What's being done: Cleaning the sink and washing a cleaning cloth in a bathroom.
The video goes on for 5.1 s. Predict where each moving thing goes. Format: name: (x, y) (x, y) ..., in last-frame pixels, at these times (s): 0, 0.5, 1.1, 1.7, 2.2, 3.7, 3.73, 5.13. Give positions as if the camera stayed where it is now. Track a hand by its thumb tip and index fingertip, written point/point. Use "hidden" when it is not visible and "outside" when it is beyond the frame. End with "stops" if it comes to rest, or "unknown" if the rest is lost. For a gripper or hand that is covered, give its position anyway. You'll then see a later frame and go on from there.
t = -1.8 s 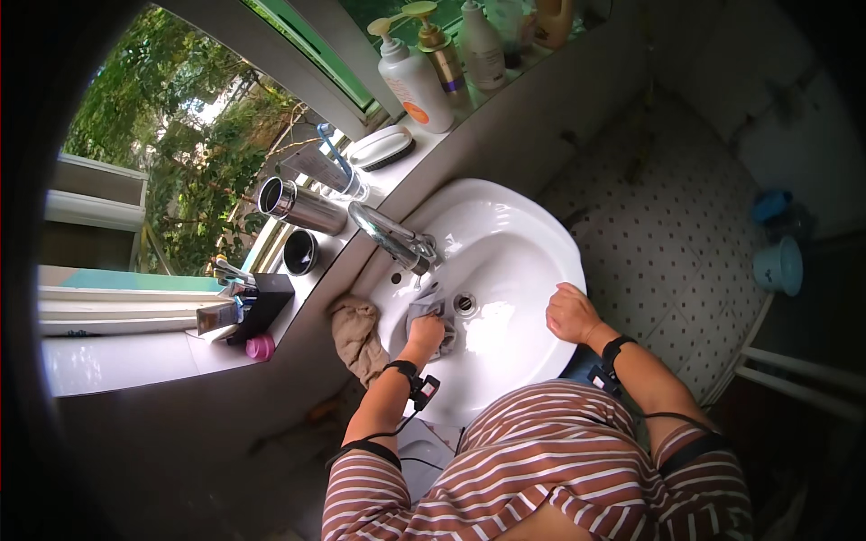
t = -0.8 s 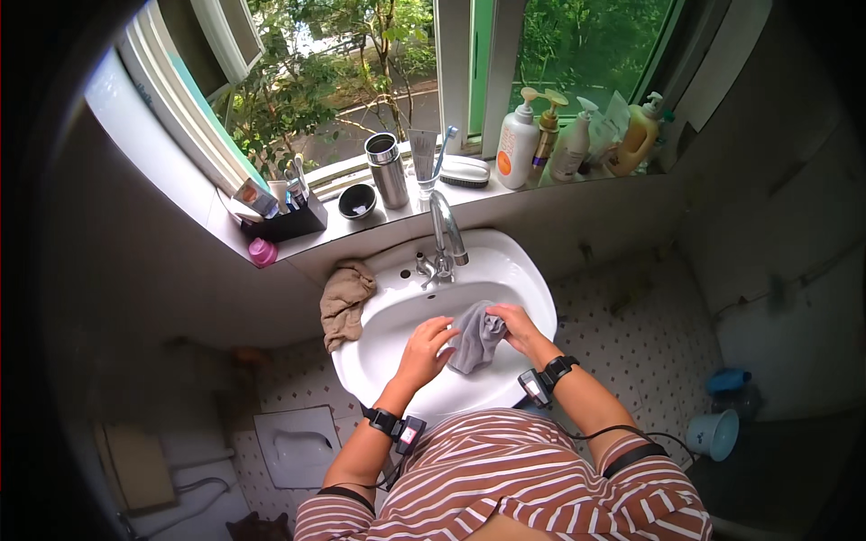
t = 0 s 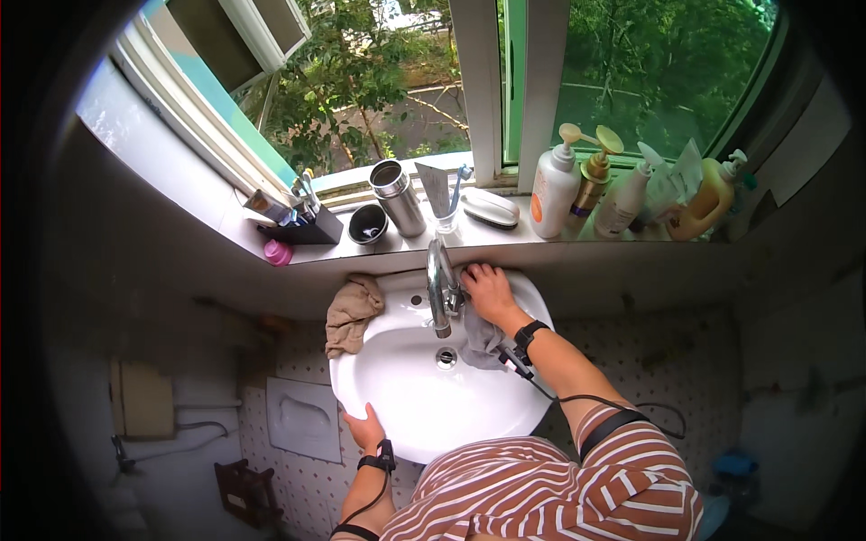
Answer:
gray cleaning cloth: (480, 338) (490, 338) (483, 341) (480, 347) (459, 331) (448, 335) (450, 328) (461, 334)
chrome gooseneck faucet: (437, 275) (437, 275) (447, 250) stops
left hand: (369, 404)/(349, 411) (370, 404)/(355, 412) (374, 406)/(357, 413) (376, 400)/(360, 409) (356, 372)/(349, 378) (355, 379)/(345, 384) stops
right hand: (475, 288)/(469, 275) (509, 301)/(507, 292) (480, 300)/(477, 276) (487, 325)/(482, 320) (445, 339)/(452, 312) (456, 344)/(455, 313) (458, 342)/(457, 312) (441, 351)/(436, 320)

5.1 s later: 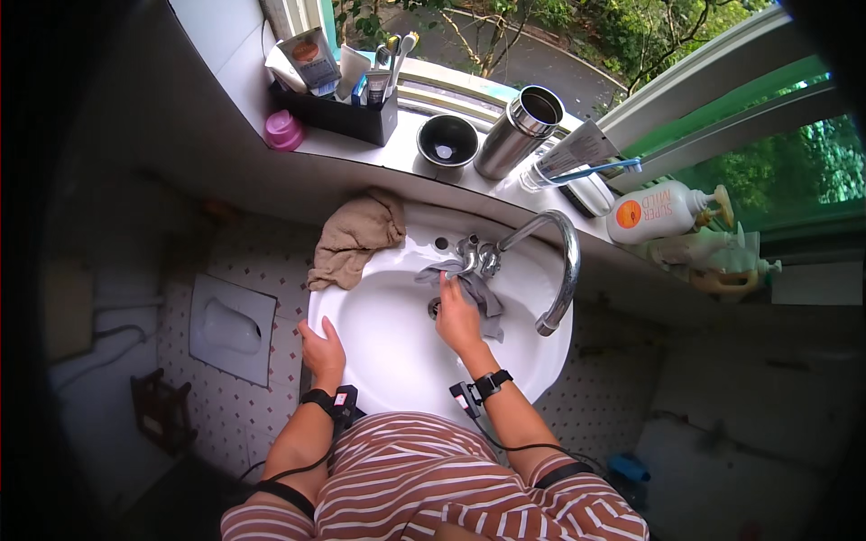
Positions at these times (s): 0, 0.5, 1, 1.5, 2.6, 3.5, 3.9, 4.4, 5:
gray cleaning cloth: (472, 295) (463, 283) (460, 287) (467, 297) (432, 325) (382, 325) (397, 288) (407, 285) (406, 285)
left hand: (324, 319)/(307, 321) (327, 321)/(309, 323) (329, 319)/(312, 321) (332, 316)/(316, 319) (332, 313)/(311, 313) (380, 267)/(380, 266) (416, 228)/(409, 220) (443, 245)/(468, 224) (414, 248)/(439, 225)
right hand: (443, 307)/(448, 271) (434, 296)/(448, 255) (428, 301)/(447, 260) (441, 231)/(482, 229) (447, 319)/(439, 313) (530, 339)/(540, 328) (521, 352)/(533, 337) (524, 357)/(530, 347) (528, 357)/(533, 347)

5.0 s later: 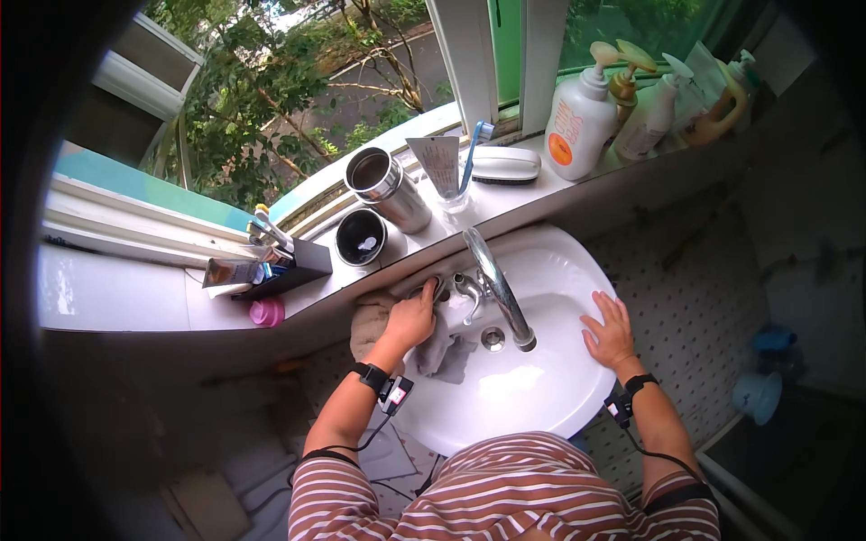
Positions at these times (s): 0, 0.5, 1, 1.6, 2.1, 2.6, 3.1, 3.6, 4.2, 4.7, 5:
gray cleaning cloth: (441, 346) (443, 350) (444, 350) (445, 349) (447, 349) (448, 356) (474, 337) (470, 359) (464, 330) (477, 316) (473, 324)
left hand: (427, 313)/(432, 280) (447, 305)/(459, 268) (436, 309)/(442, 274) (442, 307)/(453, 271) (447, 303)/(459, 268) (441, 329)/(449, 297) (474, 346)/(468, 328) (455, 356)/(459, 360) (468, 341)/(461, 329) (499, 333)/(489, 306) (473, 348)/(466, 325)

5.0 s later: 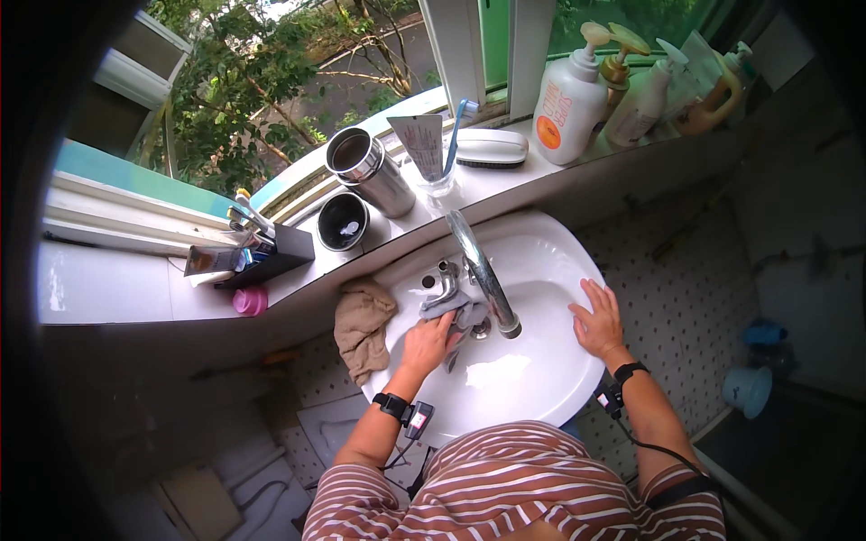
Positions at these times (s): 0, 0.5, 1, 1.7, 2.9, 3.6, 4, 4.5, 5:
gray cleaning cloth: (460, 311) (458, 320) (453, 326) (451, 321) (443, 389) (464, 389) (468, 370) (507, 332) (485, 341)
chrome gooseneck faucet: (475, 260) (475, 260) (475, 260) (475, 260) (464, 246) (456, 242) (458, 259) stops
left hand: (460, 336)/(453, 312) (506, 327)/(490, 303) (500, 317)/(484, 295) (494, 314)/(485, 298) (448, 410)/(437, 409) (489, 399)/(482, 396) (489, 343)/(488, 348) (490, 327)/(491, 324) (505, 329)/(512, 321)
right hand: (581, 318)/(575, 309) (582, 319)/(576, 309) (582, 319)/(575, 309) (583, 317)/(575, 309) (510, 282)/(503, 269) (449, 263)/(453, 267) (468, 269)/(460, 258) (512, 304)/(497, 309) (489, 308)/(492, 317)

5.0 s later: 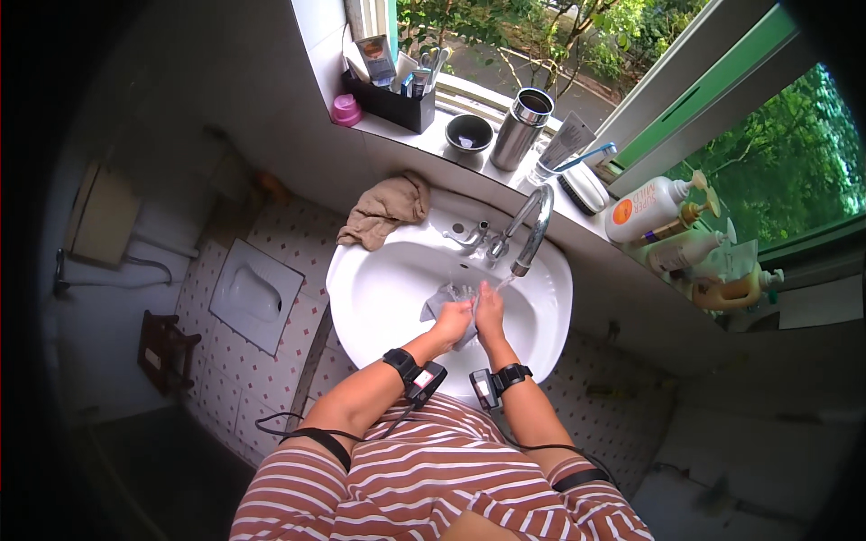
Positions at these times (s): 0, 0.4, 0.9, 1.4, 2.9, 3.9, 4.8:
gray cleaning cloth: (452, 306) (475, 311) (472, 317) (460, 314) (474, 306) (481, 317) (465, 307)
left hand: (473, 311)/(482, 310) (468, 309)/(471, 291) (467, 301)/(468, 291) (441, 302)/(428, 287) (465, 297)/(464, 305) (478, 293)/(482, 312) (454, 281)/(478, 305)
right hand: (478, 286)/(471, 295) (499, 297)/(492, 294) (487, 301)/(479, 303) (505, 309)/(508, 306) (493, 282)/(488, 280) (509, 294)/(498, 294) (475, 293)/(471, 286)

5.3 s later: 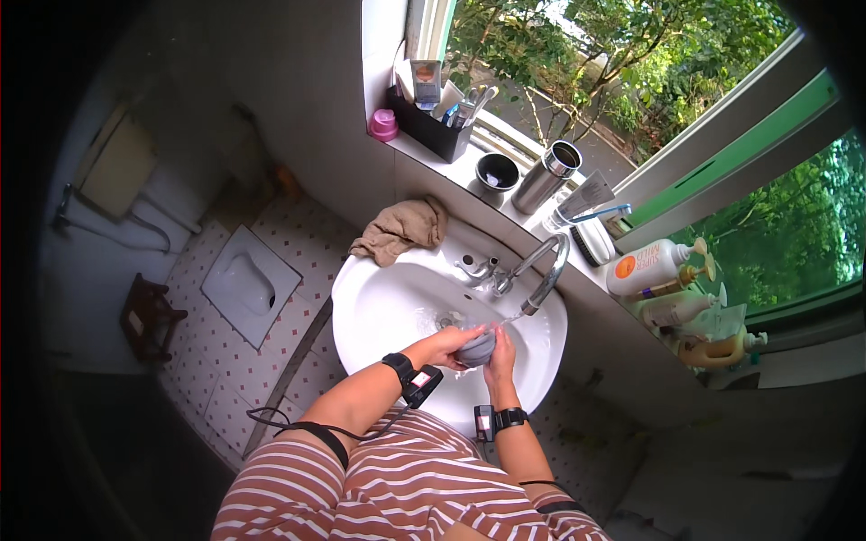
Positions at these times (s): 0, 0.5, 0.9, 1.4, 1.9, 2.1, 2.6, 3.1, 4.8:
gray cleaning cloth: (475, 348) (471, 352) (469, 359) (403, 356) (384, 340) (382, 343) (397, 350) (506, 364) (387, 364)
left hand: (483, 328)/(479, 342) (486, 369)/(481, 367) (465, 375)/(458, 371) (392, 367)/(387, 351) (372, 349)/(378, 330) (371, 350)/(377, 331) (387, 359)/(396, 334) (362, 343)/(363, 324) (335, 303)/(320, 287)
right hand: (499, 328)/(492, 324) (479, 327)/(473, 323) (471, 334)/(463, 345) (424, 343)/(419, 345) (429, 337)/(433, 331) (430, 336)/(435, 328) (403, 333)/(395, 334) (503, 381)/(502, 371) (390, 391)/(385, 360)

